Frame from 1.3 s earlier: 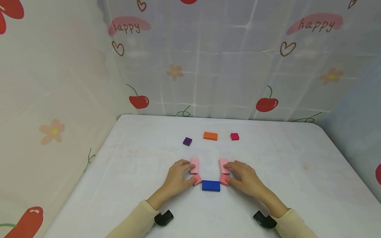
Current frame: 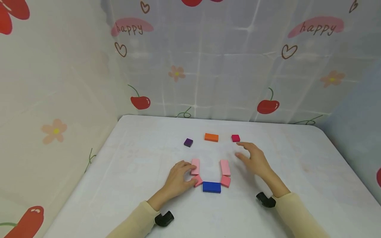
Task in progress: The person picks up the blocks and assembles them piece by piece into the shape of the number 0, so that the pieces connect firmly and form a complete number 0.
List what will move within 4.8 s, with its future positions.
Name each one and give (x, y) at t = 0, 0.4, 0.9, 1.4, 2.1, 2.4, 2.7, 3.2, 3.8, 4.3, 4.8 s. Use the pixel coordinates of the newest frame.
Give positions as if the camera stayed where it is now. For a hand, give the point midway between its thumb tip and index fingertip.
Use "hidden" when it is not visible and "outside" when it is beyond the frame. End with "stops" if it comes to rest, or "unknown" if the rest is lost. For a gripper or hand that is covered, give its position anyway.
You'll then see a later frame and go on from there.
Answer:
small magenta square block: (236, 138) (236, 138) (235, 138) (235, 139) (229, 146) (227, 149) (225, 151) (222, 155) stops
right hand: (238, 149) (244, 134) (240, 135) (238, 137) (232, 144) (230, 147) (228, 149) (225, 153) stops

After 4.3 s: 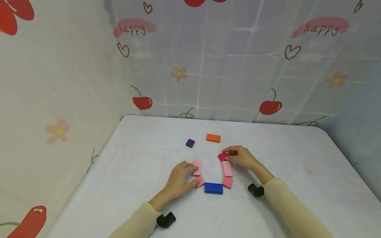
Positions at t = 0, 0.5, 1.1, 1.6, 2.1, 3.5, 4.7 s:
left hand: (200, 175) (200, 175) (200, 175) (200, 176) (200, 175) (194, 162) (192, 141)
right hand: (226, 155) (226, 155) (228, 156) (228, 172) stops

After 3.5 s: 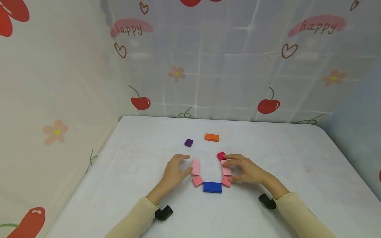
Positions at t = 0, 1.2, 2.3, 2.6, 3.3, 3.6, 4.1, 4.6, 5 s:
small purple square block: (189, 143) (189, 143) (197, 152) (198, 155) stops
left hand: (193, 162) (190, 140) (198, 150) (200, 152) (200, 153) (200, 153) (199, 150) (202, 165) (201, 170)

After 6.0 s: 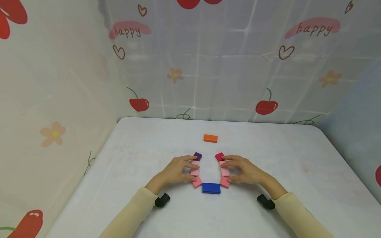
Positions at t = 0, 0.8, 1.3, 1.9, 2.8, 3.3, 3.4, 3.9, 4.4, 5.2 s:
orange rectangular block: (210, 138) (210, 138) (210, 138) (210, 138) (210, 138) (210, 141) (210, 142) (208, 147) (208, 150) (208, 152)
right hand: (225, 174) (225, 174) (225, 173) (226, 142) (217, 137) (217, 139) (217, 140) (215, 145) (215, 148) (215, 149)

